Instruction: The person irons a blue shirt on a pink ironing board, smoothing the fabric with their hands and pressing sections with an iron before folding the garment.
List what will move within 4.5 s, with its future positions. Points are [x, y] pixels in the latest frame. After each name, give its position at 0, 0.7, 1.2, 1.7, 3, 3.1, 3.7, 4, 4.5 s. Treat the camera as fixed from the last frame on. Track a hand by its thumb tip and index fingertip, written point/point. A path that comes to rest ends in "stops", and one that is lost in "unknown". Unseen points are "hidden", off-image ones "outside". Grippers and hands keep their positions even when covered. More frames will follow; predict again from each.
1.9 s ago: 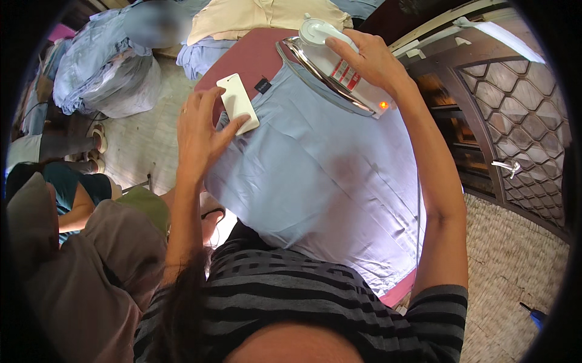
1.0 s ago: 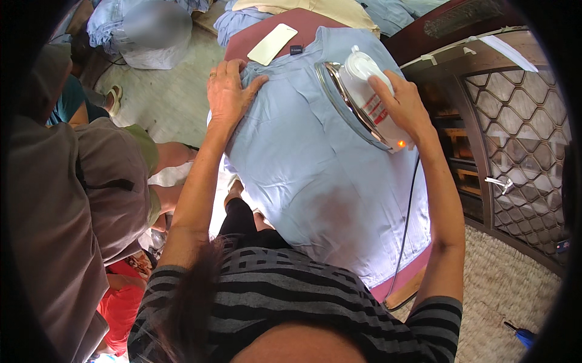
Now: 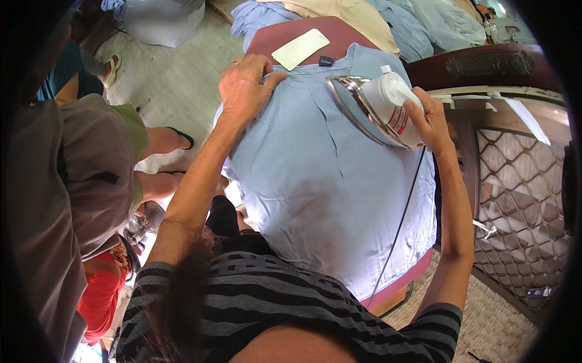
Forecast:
white and chrome clothes iron: [380, 109] [372, 88] [398, 233] [347, 196] [366, 194] [368, 170] [377, 150] [374, 167] [362, 167]
light blue shirt: [332, 171] [340, 172] [341, 167] [349, 159] [349, 161] [349, 156] [340, 159] [338, 161] [338, 155]
left hand: [284, 76]/[267, 73] [279, 69]/[269, 62] [323, 99]/[319, 84] [326, 90]/[317, 80] [349, 82]/[341, 74] [347, 81]/[340, 74] [349, 85]/[343, 74] [328, 95]/[319, 84] [333, 90]/[319, 84]
right hand: [402, 102]/[405, 104] [382, 80]/[385, 80] [414, 229]/[408, 234] [352, 205]/[356, 204] [372, 207]/[378, 201] [377, 184]/[383, 177] [389, 159]/[390, 164] [386, 177]/[389, 176] [371, 179]/[376, 174]

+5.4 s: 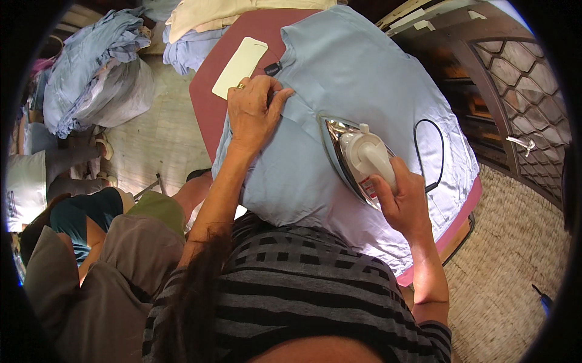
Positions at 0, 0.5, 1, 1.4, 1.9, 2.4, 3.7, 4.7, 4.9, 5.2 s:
white and chrome clothes iron: [360, 162] [367, 173] [356, 163] [397, 198] [412, 247] [430, 225] [461, 288] [477, 273] [480, 281] [471, 289]
light blue shirt: [344, 132] [347, 132] [346, 132] [346, 135] [349, 145] [349, 145] [367, 152] [369, 151] [357, 153] [346, 146]
left hand: [292, 92]/[276, 92] [280, 99]/[297, 82] [278, 99]/[295, 83] [279, 96]/[294, 82] [342, 155]/[353, 125] [333, 151]/[347, 120] [396, 198]/[413, 179] [438, 219]/[444, 222] [421, 239]/[427, 239] [410, 253]/[410, 250]
right hand: [370, 175]/[377, 161] [367, 176]/[374, 162] [365, 168]/[371, 157] [384, 188]/[389, 183] [395, 237]/[400, 234] [403, 204]/[408, 201] [439, 263]/[443, 259] [469, 244]/[464, 242] [466, 241]/[477, 241] [459, 173]/[472, 174]

